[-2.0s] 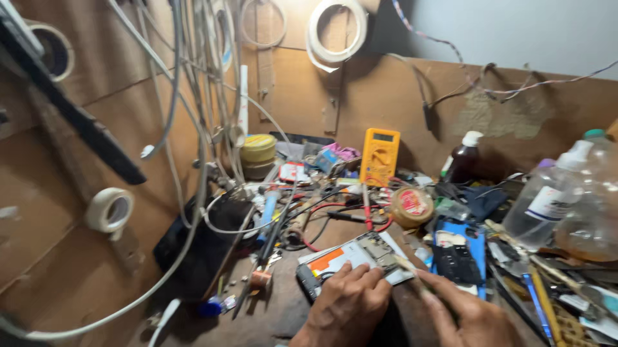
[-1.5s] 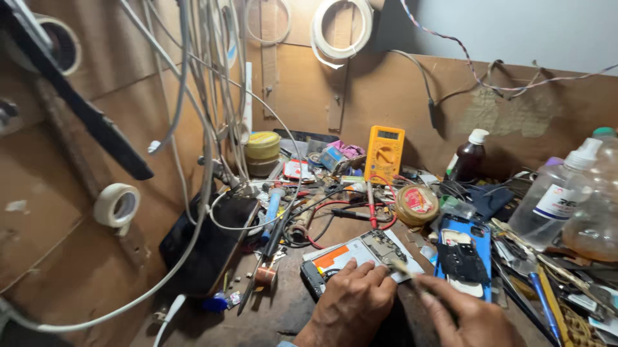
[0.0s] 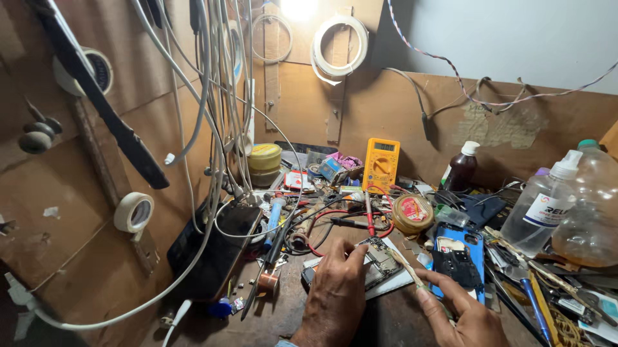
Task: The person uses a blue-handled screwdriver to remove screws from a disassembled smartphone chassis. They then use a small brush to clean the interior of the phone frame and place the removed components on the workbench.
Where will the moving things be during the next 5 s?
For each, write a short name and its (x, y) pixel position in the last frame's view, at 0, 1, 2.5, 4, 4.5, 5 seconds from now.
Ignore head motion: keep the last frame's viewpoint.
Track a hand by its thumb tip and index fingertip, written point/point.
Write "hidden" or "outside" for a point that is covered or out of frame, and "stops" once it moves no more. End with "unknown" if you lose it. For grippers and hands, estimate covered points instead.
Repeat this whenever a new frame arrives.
small cleaning brush: (417, 281) (417, 278) (403, 280) (402, 279) (426, 284) (400, 274)
left hand: (359, 268)/(363, 247) (366, 248)/(365, 252) (370, 246)/(368, 255) (370, 259)/(367, 266) (370, 258)/(358, 230) (354, 241)/(355, 234)
right hand: (418, 291)/(420, 269) (415, 285)/(417, 257) (409, 281)/(392, 264) (410, 280)/(390, 270) (438, 287)/(421, 281) (401, 282)/(402, 276)

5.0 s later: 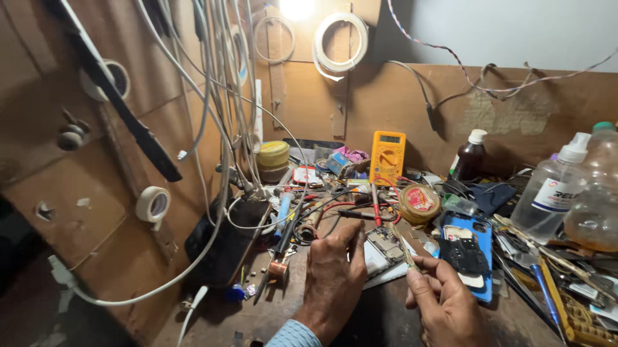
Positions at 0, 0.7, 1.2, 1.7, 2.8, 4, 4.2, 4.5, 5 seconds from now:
small cleaning brush: (410, 264) (356, 243) (353, 242) (356, 245) (377, 247) (527, 290) (531, 297) (529, 306) (519, 313)
left hand: (361, 231)/(362, 225) (344, 227)/(351, 220) (346, 230)/(359, 225) (347, 231)/(356, 229) (355, 236)/(364, 227) (388, 294)/(372, 226) (387, 289)/(372, 229) (377, 282)/(356, 229) (377, 277)/(356, 233)
right hand: (411, 271)/(412, 266) (364, 254)/(362, 222) (365, 254)/(363, 226) (367, 258)/(365, 228) (377, 256)/(380, 233) (532, 311)/(555, 296) (531, 314)/(551, 305) (532, 322)/(543, 314) (516, 326)/(552, 310)

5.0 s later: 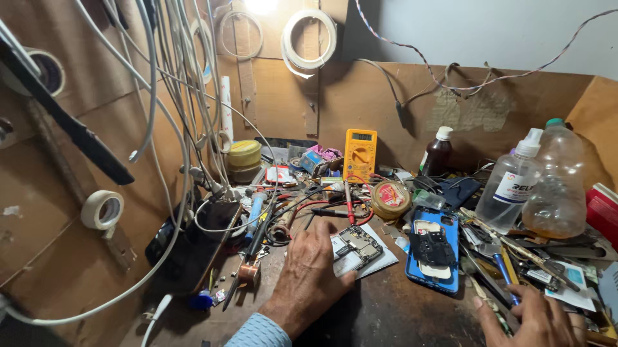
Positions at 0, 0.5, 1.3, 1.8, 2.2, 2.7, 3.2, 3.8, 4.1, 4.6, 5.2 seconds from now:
opened smartphone chassis: (344, 253) (345, 258) (338, 251) (349, 260) (344, 263) (343, 262) (342, 262) (343, 264) (343, 266) (347, 264) (351, 265)
left hand: (351, 274)/(330, 232) (355, 277)/(320, 227) (343, 234)/(342, 237) (337, 242)/(341, 227) (338, 242)/(334, 228) (338, 244)/(335, 228) (338, 245)/(330, 229) (339, 246)/(324, 218) (340, 247)/(327, 216) (339, 247)/(324, 217) (337, 232)/(326, 216)
right hand: (483, 313)/(514, 296) (474, 298)/(509, 279) (435, 299)/(457, 281) (410, 277)/(415, 246) (354, 245)/(353, 221) (355, 251)/(351, 230) (350, 266)/(341, 234) (352, 260)/(344, 234) (354, 264)/(344, 235) (368, 249)/(362, 228) (370, 236)/(374, 215)

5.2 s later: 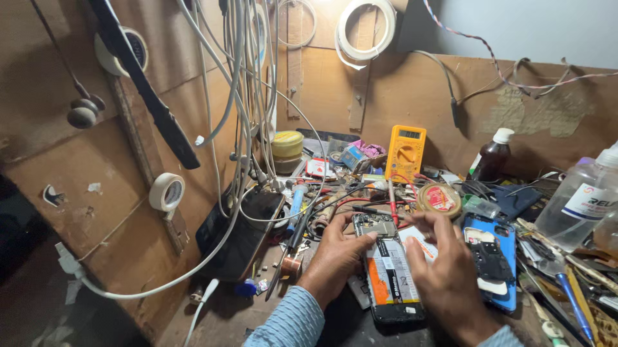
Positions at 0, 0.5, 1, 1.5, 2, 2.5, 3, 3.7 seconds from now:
right hand: (411, 239)/(417, 218) (388, 234)/(401, 216) (384, 237)/(397, 219) (383, 239)/(396, 220) (382, 242)/(397, 222) (384, 243)/(396, 222) stops

